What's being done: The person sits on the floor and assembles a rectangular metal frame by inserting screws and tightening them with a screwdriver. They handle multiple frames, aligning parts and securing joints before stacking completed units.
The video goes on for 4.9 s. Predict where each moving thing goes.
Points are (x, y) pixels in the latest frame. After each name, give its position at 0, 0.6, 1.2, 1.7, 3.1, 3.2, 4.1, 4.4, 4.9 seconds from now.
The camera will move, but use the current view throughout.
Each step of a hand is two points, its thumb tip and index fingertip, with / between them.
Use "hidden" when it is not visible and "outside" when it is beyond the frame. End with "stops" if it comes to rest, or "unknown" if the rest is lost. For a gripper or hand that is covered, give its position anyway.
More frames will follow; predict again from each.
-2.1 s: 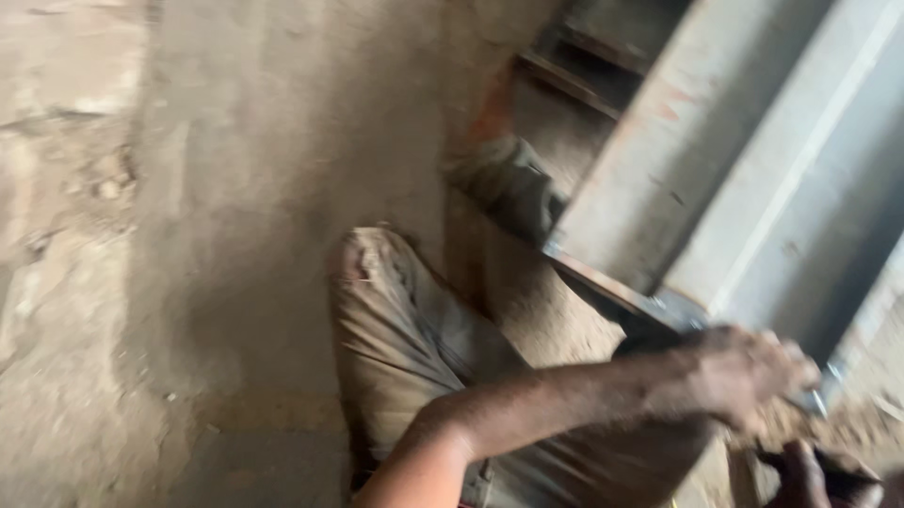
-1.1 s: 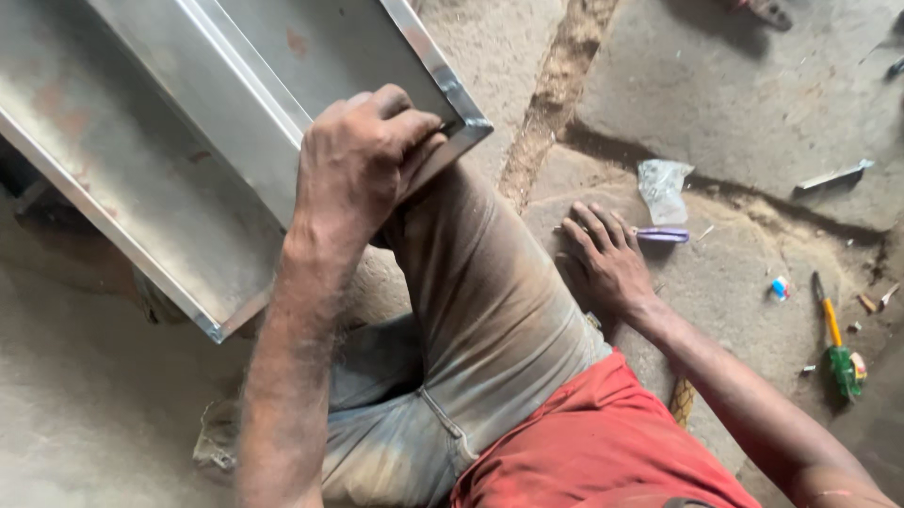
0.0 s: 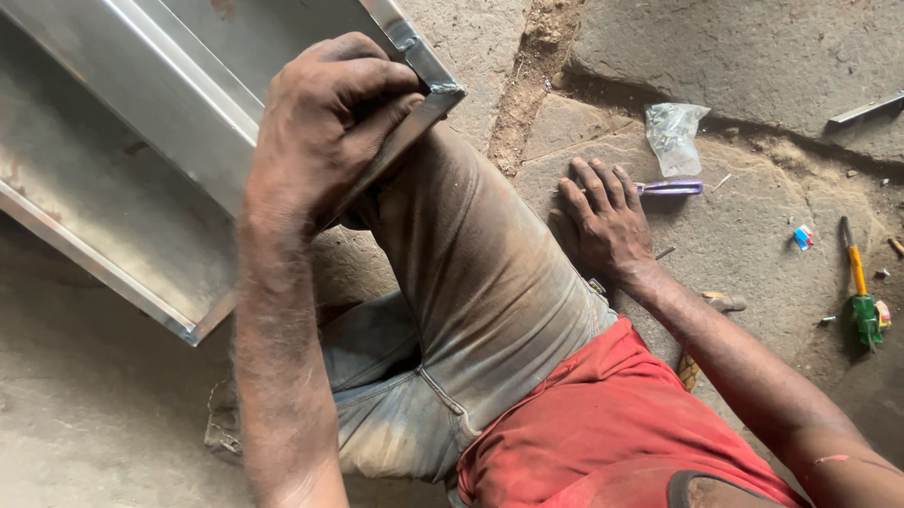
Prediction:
rectangular steel panel frame: (155, 92) (161, 90) (138, 129) (127, 108) (257, 141) (241, 124) (148, 92) (147, 78) outside
T-handle tap wrench: (634, 248) (634, 248) (634, 248) (634, 248) (634, 248) (634, 248) (582, 150) (531, 121) (547, 120)
wooden-handled hammer: (691, 360) (691, 360) (752, 321) outside (704, 378) stops
small metal hinge pin: hidden (449, 105) hidden hidden (508, 42) (520, 27) (507, 29) (510, 28) (504, 45)
left hand: (421, 97)/(418, 81) (402, 137)/(418, 86) (428, 116)/(394, 117) (435, 112)/(376, 98) (453, 81)/(468, 16) (445, 94)/(467, 26) (458, 65)/outside (454, 72)/outside (465, 66)/outside
right hand: (553, 213)/(565, 178) (660, 243)/(701, 214) (730, 302)/(749, 276) outside (708, 231)/(717, 218) (687, 216)/(696, 197) (521, 167)/(525, 114) (500, 148)/(496, 110) (497, 132)/(491, 93)

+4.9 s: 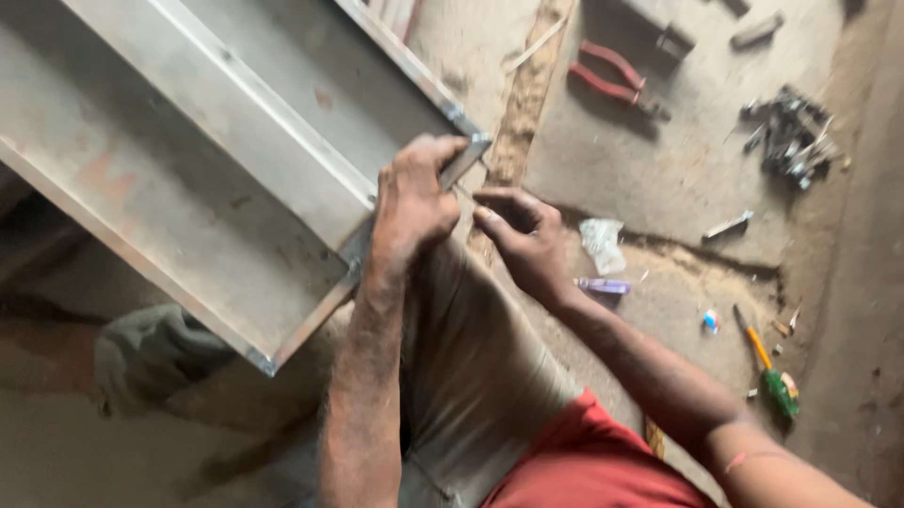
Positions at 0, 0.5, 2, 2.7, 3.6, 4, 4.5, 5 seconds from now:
rectangular steel panel frame: (198, 113) (162, 80) (155, 70) (153, 60) (163, 60) (164, 66) (164, 70) (168, 75)
left hand: (458, 176)/(461, 137) (450, 191)/(462, 146) (457, 193)/(470, 151) (464, 191)/(477, 147) stops
right hand: (483, 213)/(477, 190) (486, 205)/(482, 182) (503, 249)/(527, 205) (530, 221)/(532, 199) (534, 219)/(542, 188) (484, 266)/(524, 219) (504, 242)/(543, 193) (524, 212)/(528, 204)

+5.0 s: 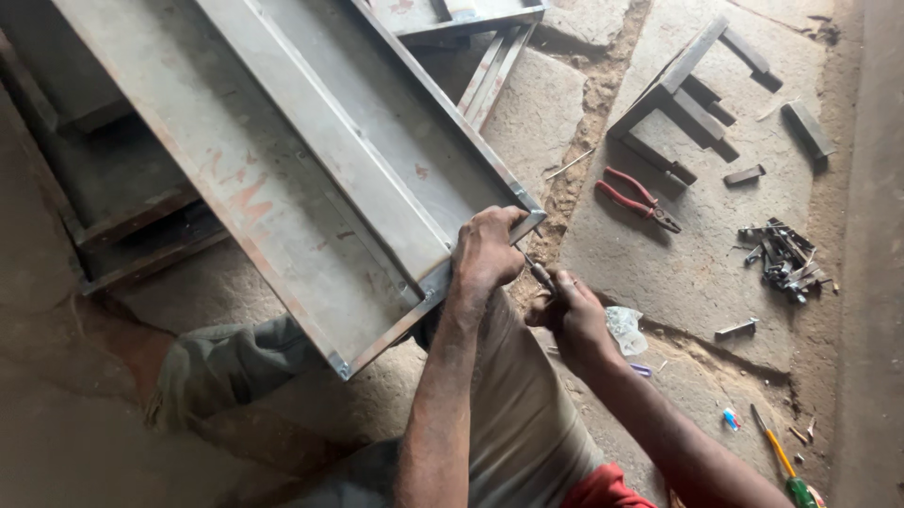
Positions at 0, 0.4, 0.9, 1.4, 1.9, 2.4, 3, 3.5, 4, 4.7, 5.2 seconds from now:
right hand: (562, 274)/(561, 270) (538, 298)/(558, 273) (566, 270)/(571, 258) (541, 300)/(567, 275) (564, 260)/(544, 272) (544, 287)/(558, 274) (534, 296)/(562, 265) (574, 259)/(546, 285) (526, 306)/(558, 275) (569, 257)/(550, 269) (546, 288)/(556, 273)

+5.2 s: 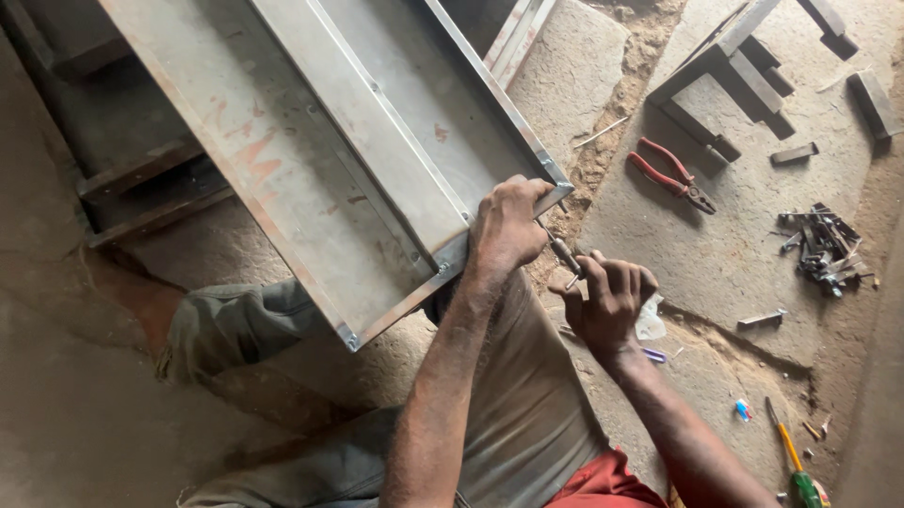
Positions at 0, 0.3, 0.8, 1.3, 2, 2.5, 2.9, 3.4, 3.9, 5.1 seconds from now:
right hand: (569, 275)/(581, 259) (595, 250)/(565, 266) (551, 285)/(584, 259) (591, 249)/(579, 252) (583, 244)/(566, 251) (567, 274)/(573, 265) (586, 256)/(587, 244) (596, 250)/(559, 273) (543, 286)/(583, 255) (593, 247)/(582, 261)

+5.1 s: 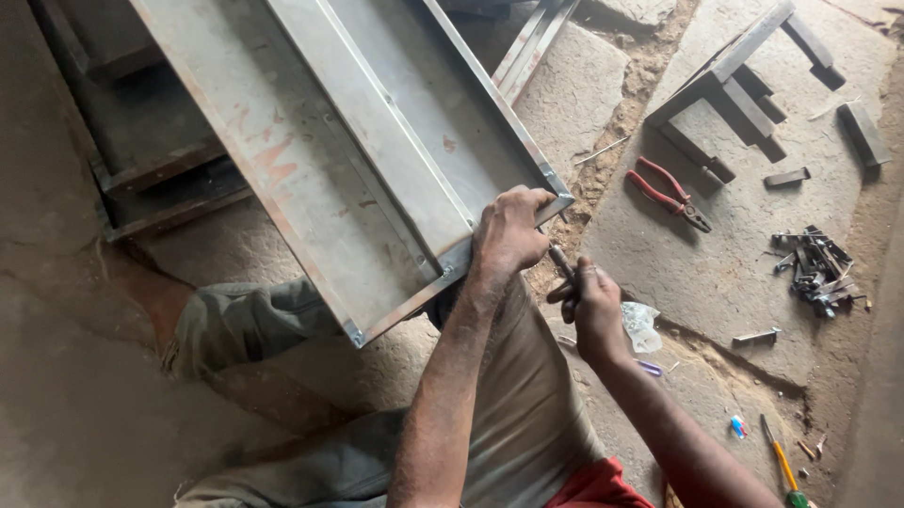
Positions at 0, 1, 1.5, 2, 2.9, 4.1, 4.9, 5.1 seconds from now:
rectangular steel panel frame: (333, 116) (336, 115) (331, 117) (335, 119) (353, 122) (357, 129) (346, 81) (348, 73)
left hand: (536, 235)/(550, 204) (537, 232)/(552, 203) (532, 230)/(551, 201) (543, 231)/(556, 202) (546, 235)/(556, 204) (556, 237)/(557, 204) (549, 224)/(560, 195) (550, 223)/(560, 196)
right hand: (590, 260)/(578, 274) (569, 277)/(572, 251) (589, 276)/(552, 270) (564, 277)/(580, 241) (579, 270)/(565, 237) (564, 280)/(581, 236) (577, 275)/(556, 233) (568, 249)/(549, 243)

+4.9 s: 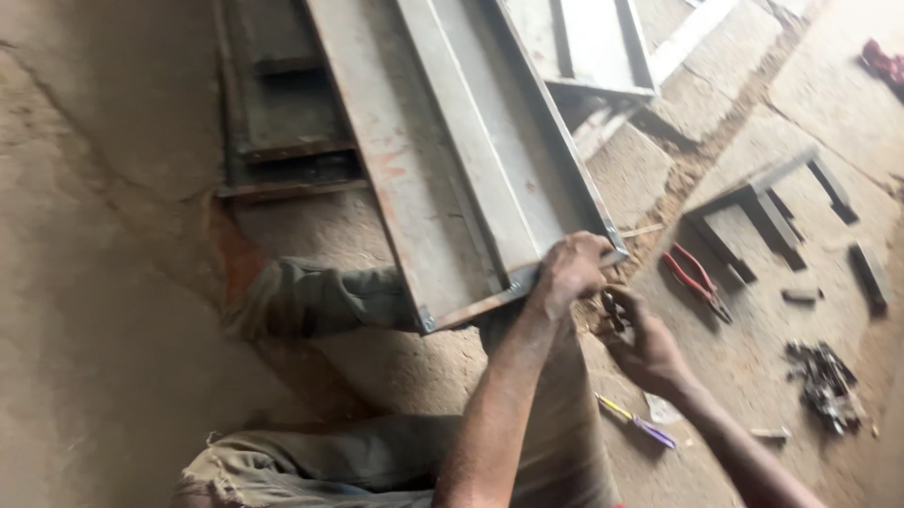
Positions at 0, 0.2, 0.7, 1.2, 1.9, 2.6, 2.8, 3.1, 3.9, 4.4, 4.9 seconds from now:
rectangular steel panel frame: (452, 127) (456, 122) (461, 121) (463, 124) (467, 123) (462, 127) (465, 129) (461, 126) (459, 141) (453, 140) (454, 149)
right hand: (617, 328)/(602, 288) (613, 302)/(593, 296) (604, 304)/(623, 312) (607, 304)/(615, 301) (628, 310)/(610, 290) (644, 316)/(608, 303) (619, 318)/(631, 287) (615, 330)/(639, 284) (631, 328)/(650, 292) (618, 319)/(602, 298) (608, 307)/(593, 306)

